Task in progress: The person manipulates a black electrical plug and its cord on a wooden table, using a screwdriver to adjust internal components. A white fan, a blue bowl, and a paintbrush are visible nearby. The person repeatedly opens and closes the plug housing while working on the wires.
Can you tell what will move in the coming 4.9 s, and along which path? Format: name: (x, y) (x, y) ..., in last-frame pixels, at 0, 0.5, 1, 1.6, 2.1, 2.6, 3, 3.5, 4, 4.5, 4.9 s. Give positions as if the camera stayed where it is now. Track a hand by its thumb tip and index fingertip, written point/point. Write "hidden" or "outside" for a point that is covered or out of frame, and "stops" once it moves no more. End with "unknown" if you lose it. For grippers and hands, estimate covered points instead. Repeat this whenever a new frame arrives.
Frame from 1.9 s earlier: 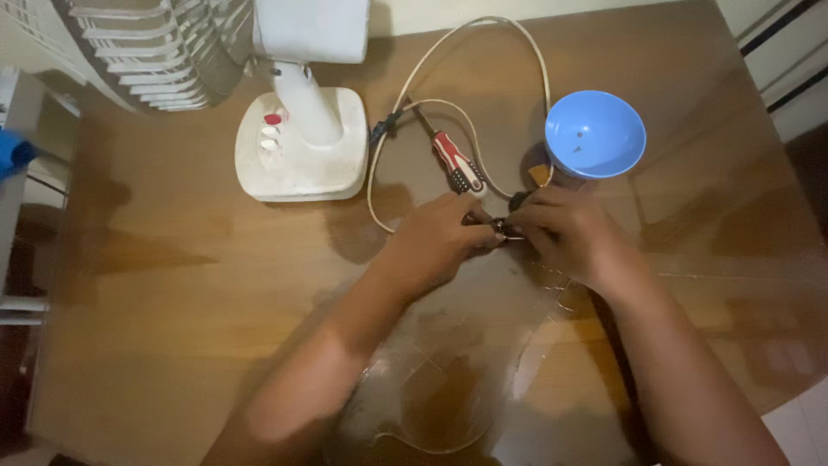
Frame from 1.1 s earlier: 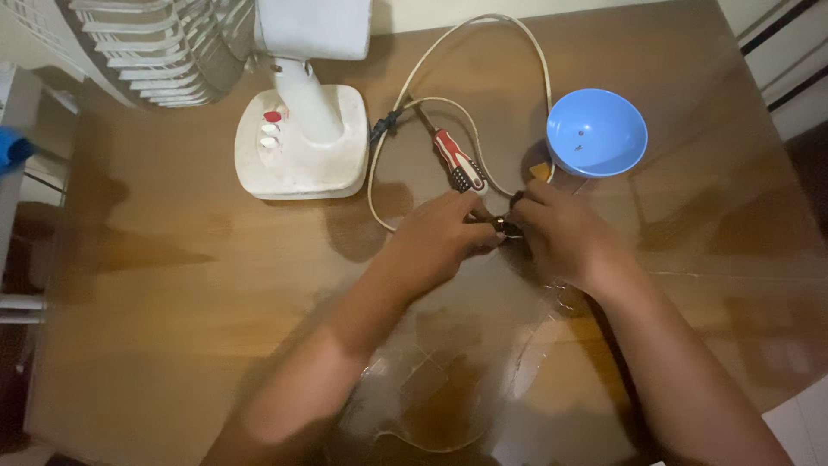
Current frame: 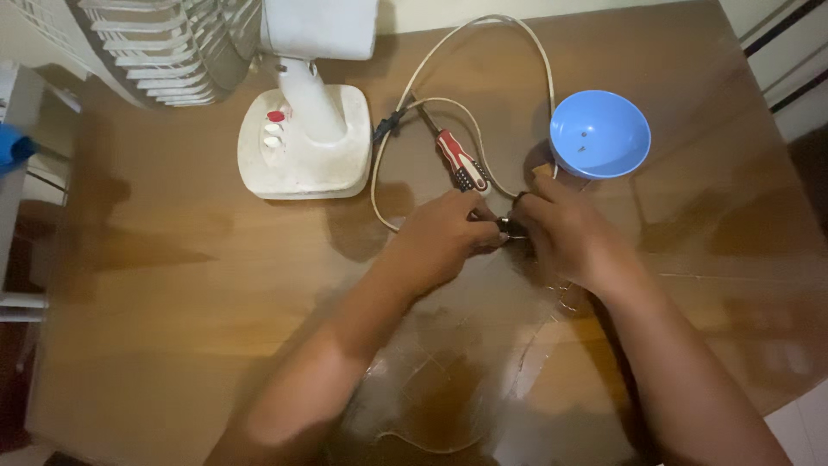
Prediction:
left hand: (489, 247)/(491, 242) (490, 245)/(494, 238) (492, 246)/(496, 240) (490, 247)/(491, 247) (489, 244)/(494, 241) (490, 246)/(498, 239) (489, 246)/(504, 223) (487, 251)/(501, 218) (489, 251)/(499, 225) stops
right hand: (520, 234)/(524, 220) (529, 231)/(523, 222) (521, 249)/(522, 224) (534, 232)/(524, 214) (530, 227)/(525, 217) (530, 244)/(523, 229) (530, 244)/(522, 228) (530, 239)/(521, 223) (530, 224)/(516, 209) (547, 231)/(533, 215) (533, 236)/(520, 215)

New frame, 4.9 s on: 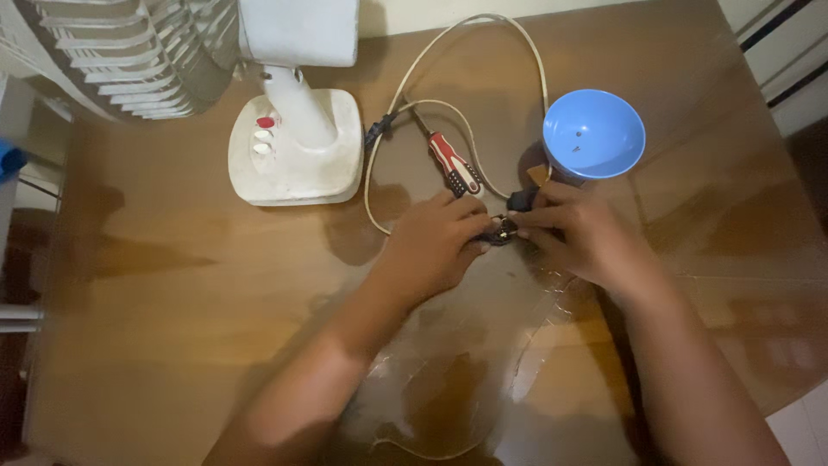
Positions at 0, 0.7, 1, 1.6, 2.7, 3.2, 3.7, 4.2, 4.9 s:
black two-pin plug body on a white cord: (499, 232) (494, 234) (496, 234) (493, 234) (494, 234) (490, 236) (489, 236) (484, 237) (480, 236)
black plastic plug cover: (521, 201) (521, 202) (524, 200) (529, 206) (534, 224) (510, 224) (497, 228) (491, 231) (486, 231)
left hand: (483, 251)/(491, 228) (486, 252)/(492, 220) (488, 253)/(494, 221) (479, 251)/(489, 221) (481, 255)/(486, 231) (485, 252)/(486, 226) (483, 253)/(476, 235) (478, 252)/(476, 233) (484, 252)/(470, 219)
right hand: (529, 237)/(515, 217) (538, 216)/(531, 194) (533, 214)/(530, 183) (534, 223)/(539, 179) (535, 246)/(532, 214) (520, 242)/(520, 199) (507, 244)/(504, 214) (504, 248)/(496, 221) (499, 247)/(490, 223)

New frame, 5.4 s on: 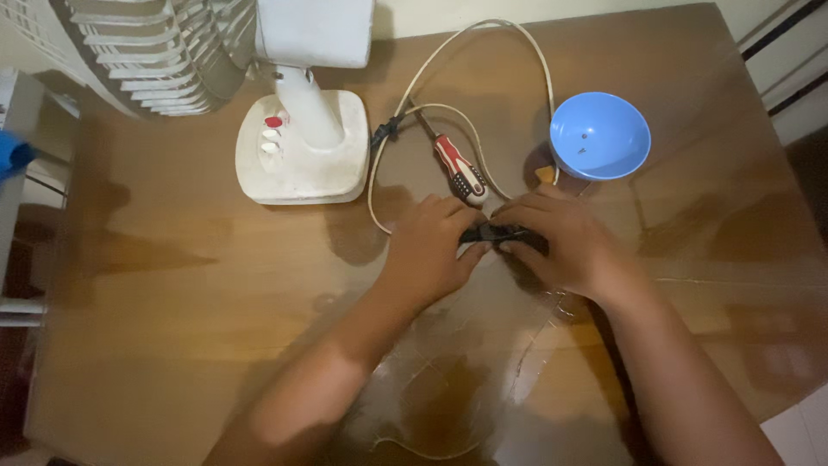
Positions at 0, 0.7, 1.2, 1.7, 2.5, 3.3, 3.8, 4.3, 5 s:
left hand: (485, 249)/(482, 223) (484, 248)/(482, 222) (484, 241)/(477, 215) (482, 232)/(483, 211) (478, 234)/(492, 212) (473, 240)/(490, 210) (478, 245)/(493, 210) (470, 238)/(486, 217) (477, 239)/(490, 208)
right hand: (509, 252)/(497, 224) (506, 249)/(500, 227) (504, 246)/(497, 221) (505, 241)/(498, 209) (521, 246)/(516, 217) (505, 243)/(516, 218) (510, 246)/(512, 220) (505, 253)/(515, 223) (525, 230)/(522, 224)

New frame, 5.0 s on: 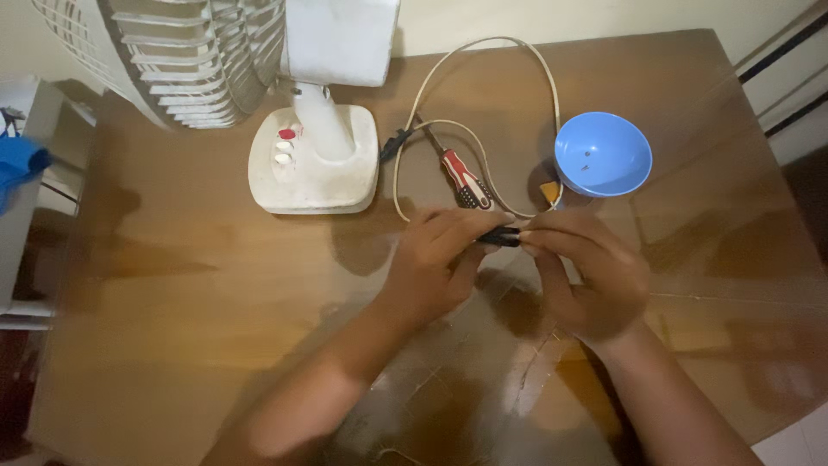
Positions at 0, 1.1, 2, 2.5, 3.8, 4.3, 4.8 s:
left hand: (485, 247)/(500, 216) (495, 241)/(489, 221) (490, 240)/(492, 219) (500, 246)/(497, 222) (492, 252)/(491, 232) (503, 248)/(508, 235) (502, 256)/(508, 225)
right hand: (532, 239)/(531, 232) (525, 241)/(530, 231) (526, 242)/(525, 229) (525, 243)/(524, 233) (520, 244)/(519, 231) (513, 245)/(510, 213) (518, 248)/(512, 221)

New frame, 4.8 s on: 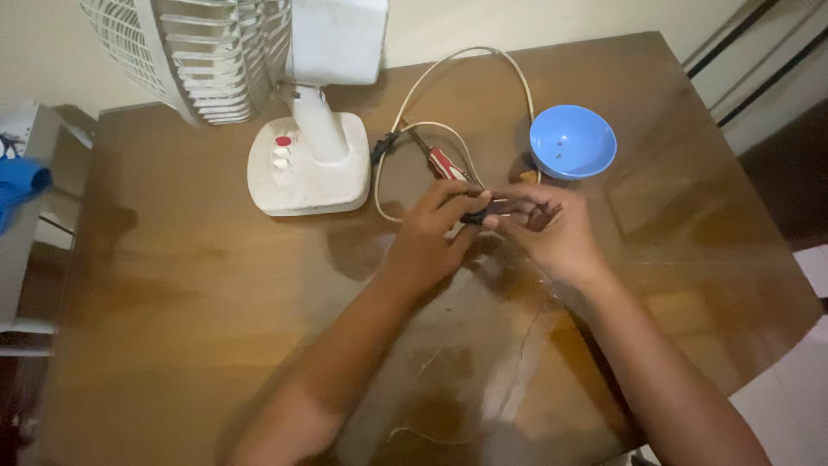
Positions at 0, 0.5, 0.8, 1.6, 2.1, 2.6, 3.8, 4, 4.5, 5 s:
black two-pin plug body on a white cord: (477, 215) (481, 217) (485, 222) (495, 222) (498, 222) (500, 223) (500, 229) stops
black plastic plug cover: (479, 211) (488, 212) (490, 218) (499, 218) (501, 219) (505, 220) hidden hidden hidden hidden
left hand: (482, 226)/(485, 196) (480, 229)/(479, 199) (477, 236)/(477, 204) (487, 236)/(488, 209) (492, 236)/(495, 207) (491, 237)/(496, 210) (481, 232)/(487, 222) (475, 235)/(484, 228) (476, 243)/(482, 238) (471, 244)/(485, 237)
right hand: (497, 221)/(490, 197) (504, 231)/(502, 199) (500, 236)/(500, 207) (504, 239)/(503, 208) (502, 243)/(501, 209) (509, 242)/(503, 207) (518, 233)/(512, 220) (517, 236)/(510, 221) (511, 237)/(508, 223) (519, 239)/(510, 219)

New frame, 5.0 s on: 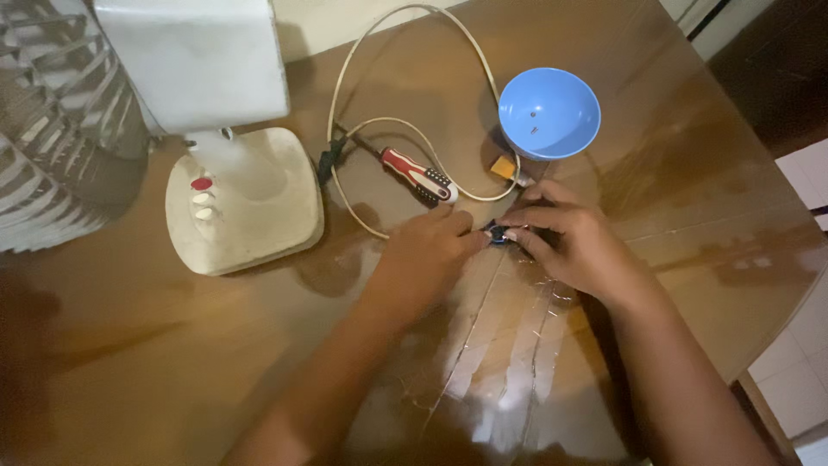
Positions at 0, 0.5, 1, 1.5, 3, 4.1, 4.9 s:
left hand: (463, 253)/(478, 244) (472, 258)/(479, 245) (472, 250)/(493, 229) (464, 247)/(484, 230) (460, 249)/(483, 233) (458, 249)/(490, 224) (458, 242)/(486, 223)
right hand: (516, 239)/(503, 219) (517, 235)/(505, 215) (525, 213)/(514, 197) (513, 224)/(509, 210) (520, 224)/(512, 214) (528, 226)/(518, 213) (527, 225)/(515, 213)

